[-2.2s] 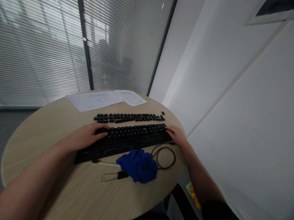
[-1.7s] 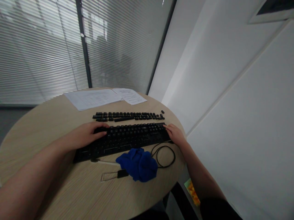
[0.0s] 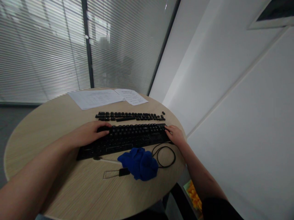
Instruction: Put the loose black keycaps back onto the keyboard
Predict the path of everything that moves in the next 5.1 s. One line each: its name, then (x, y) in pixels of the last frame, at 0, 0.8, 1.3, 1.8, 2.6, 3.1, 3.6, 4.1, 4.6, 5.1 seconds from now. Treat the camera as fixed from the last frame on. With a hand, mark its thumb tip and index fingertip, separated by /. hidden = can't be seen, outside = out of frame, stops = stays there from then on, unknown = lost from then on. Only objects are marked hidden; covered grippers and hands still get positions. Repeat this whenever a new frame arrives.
black keycap: (164, 113) (164, 113) (164, 113) (164, 113) (163, 113) (168, 114) (169, 128) stops
right hand: (166, 130)/(163, 127) (169, 130)/(165, 127) (163, 132)/(160, 130) (162, 133)/(160, 131) (165, 113)/(166, 114) (169, 116)/(169, 115) (170, 129)/(170, 129) (169, 131)/(169, 130) stops

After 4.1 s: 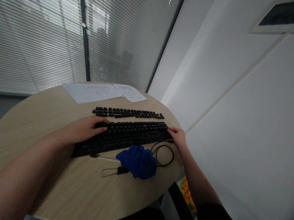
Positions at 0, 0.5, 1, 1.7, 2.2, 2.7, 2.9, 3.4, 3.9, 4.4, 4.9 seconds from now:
left hand: (106, 127)/(109, 123) (106, 127)/(109, 123) (106, 127)/(109, 123) (106, 127)/(109, 123) (105, 127)/(108, 123) (106, 127)/(108, 123) (106, 127)/(109, 123) (105, 127)/(110, 123) (106, 126)/(109, 124) (103, 119)/(106, 119) (93, 107)/(94, 109)
right hand: (168, 130)/(168, 129) (168, 130)/(167, 130) (167, 129)/(167, 130) (168, 129)/(168, 129) (168, 131)/(167, 128) (168, 131)/(167, 129) (168, 131)/(167, 130) (176, 126)/(170, 125) (172, 130)/(166, 129) (171, 131)/(167, 131) (174, 131)/(170, 130)

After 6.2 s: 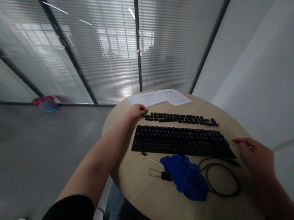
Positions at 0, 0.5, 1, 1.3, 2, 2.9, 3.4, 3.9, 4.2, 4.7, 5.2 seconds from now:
black keycap: (146, 112) (138, 133) (139, 139) (138, 137) (138, 137) (137, 137) (138, 135) (138, 135) (138, 135) hidden hidden
black keycap: hidden hidden hidden hidden (151, 115) (151, 115) (151, 115) (151, 115) (151, 115) (150, 114) (143, 136)
left hand: (146, 112)/(146, 112) (136, 133)/(138, 132) (137, 139)/(139, 138) (136, 139)/(138, 138) (137, 140)/(139, 139) (138, 140)/(139, 140) (137, 141)/(138, 141) (136, 139)/(136, 140) (136, 139)/(135, 143) (131, 140)/(138, 139) (132, 137)/(139, 132)
right hand: (241, 144)/(234, 142) (244, 144)/(236, 141) (244, 144)/(236, 141) (243, 144)/(235, 141) (237, 144)/(230, 142) (233, 145)/(227, 143) (223, 144)/(217, 143) (165, 113)/(161, 113) (156, 111)/(152, 111) (153, 113)/(150, 112) (146, 137)/(143, 136)

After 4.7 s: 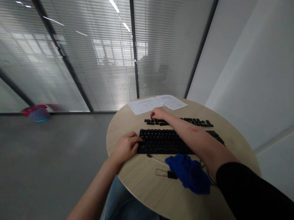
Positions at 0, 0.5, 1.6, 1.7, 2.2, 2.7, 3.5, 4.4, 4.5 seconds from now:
black keycap: (152, 118) (148, 138) (148, 142) (149, 141) (149, 140) (150, 141) hidden hidden hidden
black keycap: hidden (157, 119) (157, 119) (157, 119) (157, 119) (157, 119) (156, 118) (151, 138) (151, 138)
left hand: (136, 143)/(143, 142) (137, 141)/(143, 135) (141, 146)/(146, 143) (141, 146)/(147, 142) (142, 148)/(148, 142) (144, 148)/(150, 141) (146, 148)/(149, 142) (144, 146)/(145, 142) (144, 146)/(146, 143)
right hand: (154, 117)/(151, 117) (150, 140)/(147, 139) (148, 143)/(147, 144) (148, 142)/(147, 143) (157, 135)/(152, 130) (157, 132)/(152, 130) (157, 117)/(155, 117) (154, 141)/(150, 137) (153, 141)/(149, 135)

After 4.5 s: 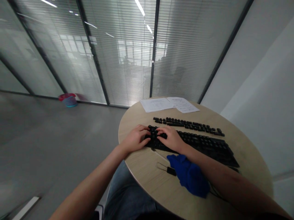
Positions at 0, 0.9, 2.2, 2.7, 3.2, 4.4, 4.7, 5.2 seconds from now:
black keycap: (167, 119) (167, 119) (167, 119) (167, 117) (167, 115) (161, 137) stops
left hand: (149, 139)/(151, 136) (153, 145)/(157, 137) (156, 139)/(158, 138) (156, 140)/(158, 138) (156, 141)/(157, 138) (150, 137)/(154, 135) stops
right hand: (158, 137)/(155, 131) (167, 131)/(164, 119) (171, 115)/(169, 113) (168, 117)/(166, 116) (167, 116)/(166, 114) (161, 137)/(160, 138) stops

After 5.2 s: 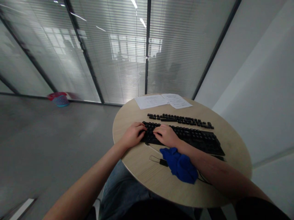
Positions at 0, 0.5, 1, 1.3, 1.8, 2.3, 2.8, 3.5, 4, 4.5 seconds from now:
left hand: (144, 132)/(147, 132) (144, 132)/(147, 132) (144, 132)/(147, 132) (143, 132)/(147, 132) (144, 132)/(147, 131) (144, 132)/(147, 132) (144, 132)/(147, 132) (150, 140)/(155, 134) (151, 140)/(155, 134) (149, 135)/(151, 131)
right hand: (154, 133)/(152, 134) (154, 134)/(152, 133) (154, 134)/(153, 133) (154, 134)/(153, 134) (154, 134)/(154, 135) (154, 134)/(154, 136) (154, 134)/(154, 136) (168, 115)/(166, 115) (165, 113)/(164, 113) (163, 113)/(163, 112)

